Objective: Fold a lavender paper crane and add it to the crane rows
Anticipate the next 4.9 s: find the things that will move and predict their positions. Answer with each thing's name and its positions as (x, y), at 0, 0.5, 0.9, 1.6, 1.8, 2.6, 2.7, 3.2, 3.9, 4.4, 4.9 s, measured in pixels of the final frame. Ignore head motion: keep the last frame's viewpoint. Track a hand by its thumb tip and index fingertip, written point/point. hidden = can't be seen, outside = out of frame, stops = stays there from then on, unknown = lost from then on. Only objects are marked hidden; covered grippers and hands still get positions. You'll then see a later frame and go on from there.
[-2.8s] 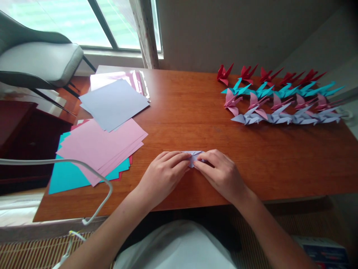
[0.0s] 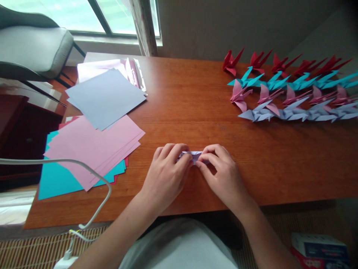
folded lavender paper crane: (193, 157) (195, 157) (194, 157) (194, 157) (195, 156) (195, 158) (194, 158) (193, 158) (188, 168) (198, 155) (195, 128)
left hand: (190, 162)/(192, 160) (189, 161)/(191, 162) (189, 160)/(191, 162) (190, 160)/(190, 161) (189, 160)/(190, 160) (187, 160)/(190, 161) (186, 161)/(190, 160) (178, 165)/(189, 160) (176, 176)/(183, 170) (187, 172)/(187, 160) (198, 131)/(201, 135)
right hand: (201, 161)/(199, 164) (202, 162)/(200, 164) (202, 162)/(200, 164) (201, 163)/(200, 164) (201, 162)/(199, 162) (202, 160)/(200, 160) (202, 159)/(200, 160) (203, 160)/(201, 161) (198, 163)/(191, 159) (212, 154)/(206, 153) (214, 121)/(204, 120)

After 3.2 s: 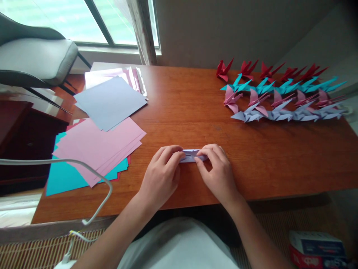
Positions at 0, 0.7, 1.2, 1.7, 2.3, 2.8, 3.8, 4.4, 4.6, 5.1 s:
folded lavender paper crane: (190, 155) (186, 164) (194, 152) (191, 126) (190, 126) (188, 124) (185, 119) (189, 122) (191, 122) (196, 123)
left hand: (176, 162)/(187, 157) (175, 172)/(182, 166) (184, 166)/(185, 156) (193, 129)/(197, 133) (191, 132)/(191, 137) (189, 130)/(189, 137) (187, 132)/(193, 134) (187, 132)/(191, 134) (186, 135)/(190, 137) (187, 131)/(192, 125)
right hand: (200, 157)/(198, 158) (195, 160)/(188, 156) (207, 150)/(201, 149) (207, 120)/(199, 120) (195, 124)/(193, 125) (196, 127)/(196, 127) (191, 132)/(188, 130) (196, 129)/(194, 128) (196, 131)/(195, 128) (201, 126)/(199, 126)

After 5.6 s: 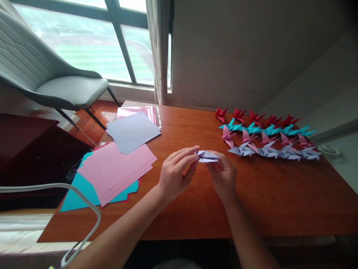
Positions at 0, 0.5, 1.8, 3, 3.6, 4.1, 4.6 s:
folded lavender paper crane: (206, 156) (205, 156) (199, 157) (201, 155) (204, 152) (200, 157) (203, 165)
left hand: (195, 163)/(202, 160) (195, 162)/(198, 155) (198, 160)/(195, 162) (204, 165)/(200, 172) (205, 171)/(203, 173) (202, 163)/(201, 164) (204, 167)/(202, 171)
right hand: (205, 160)/(204, 159) (204, 159)/(203, 157) (200, 162)/(199, 160) (202, 158)/(202, 163) (205, 156)/(204, 160) (202, 159)/(202, 164) (201, 160)/(197, 160)

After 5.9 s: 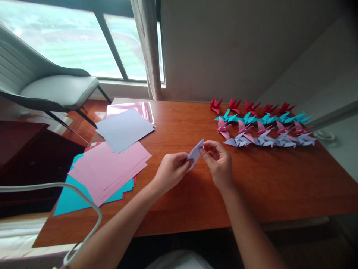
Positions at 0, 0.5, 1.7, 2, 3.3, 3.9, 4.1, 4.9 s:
left hand: (195, 162)/(190, 171) (194, 162)/(189, 171) (197, 160)/(199, 164) (196, 159)/(198, 164) (194, 156)/(199, 158) (187, 146)/(196, 158) (194, 157)/(196, 162) (196, 157)/(200, 156)
right hand: (200, 149)/(202, 147) (200, 151)/(204, 151) (195, 156)/(195, 152) (195, 158)/(192, 156) (195, 156)/(195, 155) (197, 156)/(190, 155) (198, 155)/(191, 154) (197, 150)/(195, 151)

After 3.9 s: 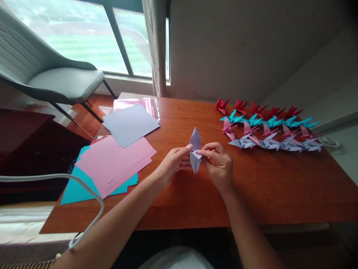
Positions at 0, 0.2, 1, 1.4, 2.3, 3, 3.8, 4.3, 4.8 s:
left hand: (194, 144)/(201, 156) (200, 155)/(201, 160) (202, 155)/(205, 154) (202, 153)/(205, 157) (200, 152)/(204, 154) stops
right hand: (202, 155)/(195, 153) (203, 154)/(197, 152) (202, 149)/(200, 150) (206, 148)/(203, 151) (202, 152)/(202, 152) (203, 153)/(203, 153) (202, 153)/(202, 150) stops

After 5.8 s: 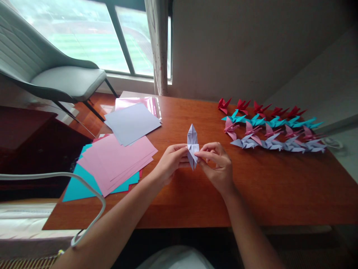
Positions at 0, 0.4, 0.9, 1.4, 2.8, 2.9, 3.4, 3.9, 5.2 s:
folded lavender paper crane: (192, 147) (200, 151) (201, 157) (199, 154) (198, 154) (198, 155) (199, 156) (200, 156) (199, 152)
left hand: (195, 147)/(201, 151) (202, 153)/(204, 162) (202, 156)/(205, 166) (205, 160)/(202, 163) (202, 155)/(203, 162) (200, 153)/(202, 163) (201, 153)/(203, 163) (203, 153)/(205, 162) (202, 158)/(202, 161)
right hand: (198, 158)/(194, 155) (208, 149)/(207, 149) (208, 148)/(207, 146) (207, 150)/(206, 149) stops

